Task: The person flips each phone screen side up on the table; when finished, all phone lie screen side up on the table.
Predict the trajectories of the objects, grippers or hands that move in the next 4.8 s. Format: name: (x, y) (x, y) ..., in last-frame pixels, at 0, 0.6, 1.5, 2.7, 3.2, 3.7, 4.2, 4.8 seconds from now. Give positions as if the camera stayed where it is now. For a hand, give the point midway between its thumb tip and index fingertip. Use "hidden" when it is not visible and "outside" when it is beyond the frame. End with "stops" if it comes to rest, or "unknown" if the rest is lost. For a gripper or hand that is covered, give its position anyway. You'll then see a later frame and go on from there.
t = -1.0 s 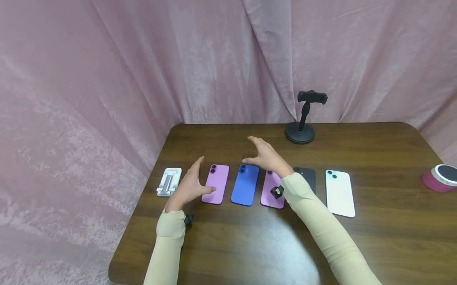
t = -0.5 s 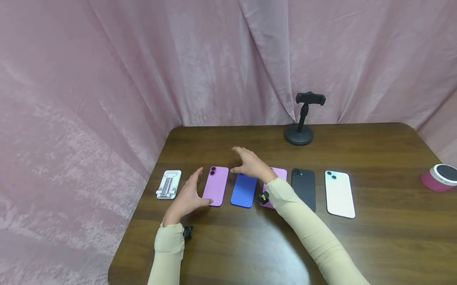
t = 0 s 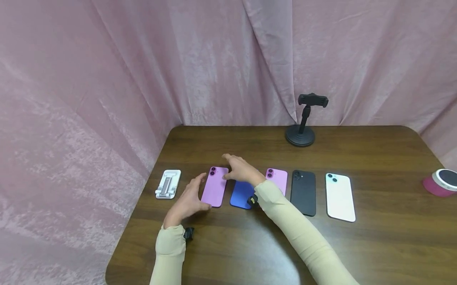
pink phone: (215, 187) (215, 186) (217, 187) (221, 183) (222, 182) (223, 181) (221, 181) (220, 182)
left hand: (207, 189) (210, 192) (210, 193) (221, 188) (220, 184) (223, 185) (219, 185) (214, 182)

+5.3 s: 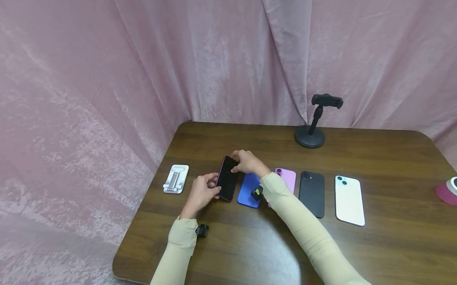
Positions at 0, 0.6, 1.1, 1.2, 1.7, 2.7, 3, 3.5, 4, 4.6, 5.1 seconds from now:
left hand: (218, 181) (216, 187) (216, 185) (216, 184) (218, 184) (241, 178) (246, 182) (248, 189) stops
right hand: (229, 164) (230, 168) (230, 168) (229, 168) (230, 169) (247, 157) (252, 160) (255, 166) (256, 167) (258, 166) (260, 162)

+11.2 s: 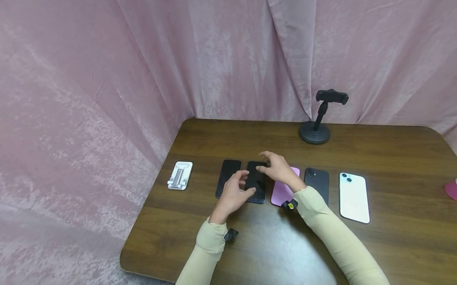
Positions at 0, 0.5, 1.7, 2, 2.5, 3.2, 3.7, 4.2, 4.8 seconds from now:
pink phone: (283, 188) (283, 188) (287, 187) (287, 187) (287, 187) (287, 185) (290, 184) stops
left hand: (249, 180) (261, 181) (279, 193) (279, 193) (279, 193) (279, 192) (284, 193) (293, 191) (291, 185)
right hand: (256, 161) (266, 159) (287, 170) (288, 170) (289, 167) (290, 165) (292, 163) (294, 161) (290, 161)

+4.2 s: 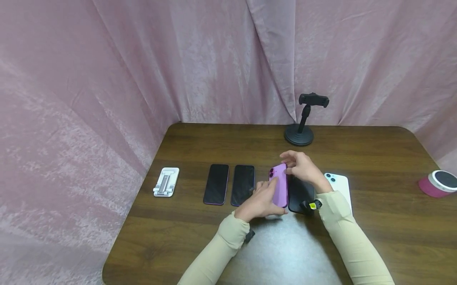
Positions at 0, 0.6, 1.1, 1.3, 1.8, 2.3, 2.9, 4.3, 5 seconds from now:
left hand: (280, 193) (278, 188) (273, 189) (272, 189) (271, 192) (267, 194) (261, 192) (267, 188) (269, 188)
right hand: (280, 163) (276, 163) (270, 164) (268, 166) (266, 168) (267, 172) stops

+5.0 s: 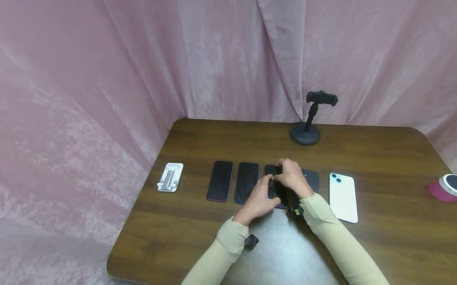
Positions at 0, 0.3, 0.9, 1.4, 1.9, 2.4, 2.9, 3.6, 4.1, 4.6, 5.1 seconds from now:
black phone: (311, 182) (311, 182) (311, 182) (311, 182) (311, 182) (312, 198) (311, 198) (310, 195) (309, 193) (310, 194) (314, 194)
left hand: (273, 187) (274, 184) (282, 183) (289, 183) (297, 186) (304, 196) (306, 199) (303, 200) (303, 199) (305, 198) (313, 191)
right hand: (273, 170) (274, 168) (282, 160) (293, 161) (304, 163) (308, 170) (308, 174) (308, 175) (312, 173) (314, 172) (315, 171)

